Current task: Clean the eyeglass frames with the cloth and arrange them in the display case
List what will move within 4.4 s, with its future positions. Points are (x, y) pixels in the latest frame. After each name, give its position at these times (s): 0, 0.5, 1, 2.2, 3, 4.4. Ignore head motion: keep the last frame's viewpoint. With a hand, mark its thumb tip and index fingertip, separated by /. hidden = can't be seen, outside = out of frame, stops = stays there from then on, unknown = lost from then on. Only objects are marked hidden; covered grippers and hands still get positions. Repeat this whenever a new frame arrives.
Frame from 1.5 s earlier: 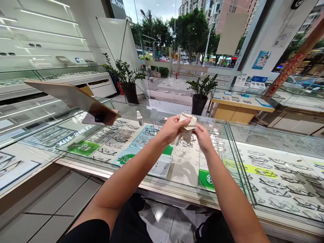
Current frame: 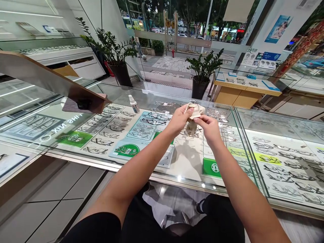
beige cleaning cloth: (194, 115) (193, 114) (192, 115) hidden (193, 138) (201, 136)
thin-rimmed clear eyeglasses: (192, 116) (192, 116) (194, 116) (212, 123) (202, 119) (207, 120)
right hand: (193, 118)/(194, 121) (192, 120)/(192, 120) (192, 122)/(191, 121) (216, 135)/(219, 143) (205, 118)/(204, 119) (208, 120)/(209, 121)

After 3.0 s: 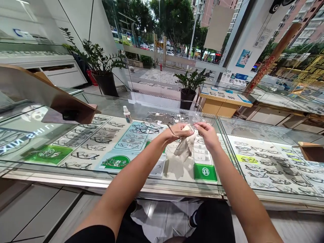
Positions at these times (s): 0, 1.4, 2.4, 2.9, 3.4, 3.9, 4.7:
beige cleaning cloth: (186, 142) (193, 140) (193, 141) (193, 140) (195, 140) (195, 163) (197, 151)
thin-rimmed clear eyeglasses: (192, 126) (196, 126) (197, 127) (197, 125) (202, 125) (213, 120) (213, 120)
left hand: (197, 134)/(192, 133) (199, 135)/(197, 134) (200, 135)/(198, 134) (201, 133)/(199, 133) (201, 130)/(197, 136) (209, 155)/(203, 161) (196, 148)/(195, 145)
right hand: (194, 125)/(194, 126) (197, 126)/(198, 128) (198, 126)/(199, 127) (198, 126)/(199, 127) (205, 123)/(206, 124) (215, 120)/(216, 121) (214, 120)/(214, 121)

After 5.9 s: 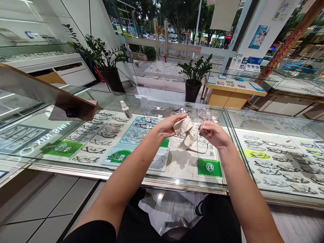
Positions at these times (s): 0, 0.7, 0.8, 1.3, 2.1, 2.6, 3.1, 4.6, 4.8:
thin-rimmed clear eyeglasses: (198, 132) (196, 131) (194, 130) (193, 132) (191, 125) (194, 125) (194, 124) (188, 124) (188, 124)
left hand: (189, 115)/(186, 119) (193, 122)/(189, 118) (195, 121)/(185, 122) (198, 119)/(190, 126) (198, 123)/(185, 126) (198, 124)/(191, 124) (197, 122)/(190, 123) (193, 117)/(192, 122) (194, 118)/(193, 122)
right hand: (201, 127)/(202, 130) (199, 128)/(201, 131) (197, 129)/(199, 132) (193, 133)/(194, 133) (193, 124)/(199, 132) (195, 121)/(201, 129) (199, 120)/(201, 126) (191, 128)/(191, 130) (190, 127)/(192, 131)

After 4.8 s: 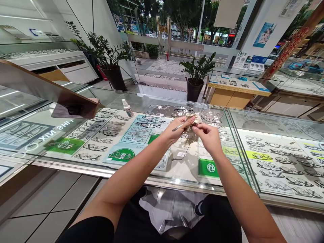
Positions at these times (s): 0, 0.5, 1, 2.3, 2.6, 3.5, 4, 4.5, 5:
beige cleaning cloth: (192, 128) (190, 132) (196, 127) hidden (161, 177) (177, 180) (179, 157) (190, 141) (197, 139)
thin-rimmed clear eyeglasses: (190, 124) (193, 129) (194, 128) (217, 150) (211, 142) (210, 134) (205, 119) (204, 117) (202, 120)
left hand: (197, 118)/(195, 122) (196, 127)/(193, 127) (199, 122)/(196, 123) unknown
right hand: (192, 127)/(194, 131) (193, 131)/(193, 132) (194, 130)/(194, 132) (226, 154)/(226, 158) (215, 151)/(215, 160) (213, 142)/(219, 152) (205, 121)/(204, 124) (201, 119)/(201, 123) (202, 121)/(202, 124)

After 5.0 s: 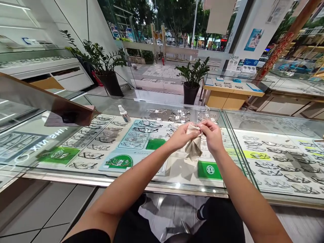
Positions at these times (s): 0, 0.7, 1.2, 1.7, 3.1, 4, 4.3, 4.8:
beige cleaning cloth: (193, 142) (195, 140) (193, 137) (196, 139) (80, 145) stops
thin-rimmed clear eyeglasses: (199, 123) (198, 123) (199, 123) (204, 118) (212, 119) (215, 109) (221, 76) (215, 72)
left hand: (203, 131)/(195, 132) (201, 127)/(194, 133) (200, 131)/(192, 128) (198, 122)/(194, 129) (94, 136)/(80, 143) (210, 125)/(212, 97) (210, 87)/(201, 58) (203, 81)/(193, 59)
right hand: (199, 124)/(199, 127) (198, 124)/(199, 127) (198, 123)/(199, 126) (205, 119)/(205, 124) (216, 118)/(212, 120) (221, 109)/(226, 116) (245, 92)/(240, 71) (224, 85)/(235, 68)

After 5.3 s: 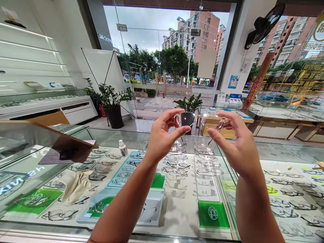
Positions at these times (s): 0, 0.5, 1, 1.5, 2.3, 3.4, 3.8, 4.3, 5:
thin-rimmed clear eyeglasses: (199, 121) (198, 120) (197, 121) (196, 121) (197, 121) (199, 127) (201, 129) (200, 129) (197, 122)
left hand: (192, 128)/(185, 111) (191, 128)/(183, 111) (191, 128)/(183, 110) (192, 127)/(182, 110) (190, 126)/(182, 111) (194, 134)/(196, 118) (195, 138)/(203, 122) (192, 134)/(193, 114) (172, 113)/(199, 121)
right hand: (209, 130)/(215, 115) (208, 130)/(214, 116) (207, 130)/(212, 116) (207, 130)/(210, 117) (207, 129)/(212, 116) (206, 132)/(203, 132) (205, 138)/(206, 138) (205, 132)/(206, 133) (196, 130)/(198, 130)

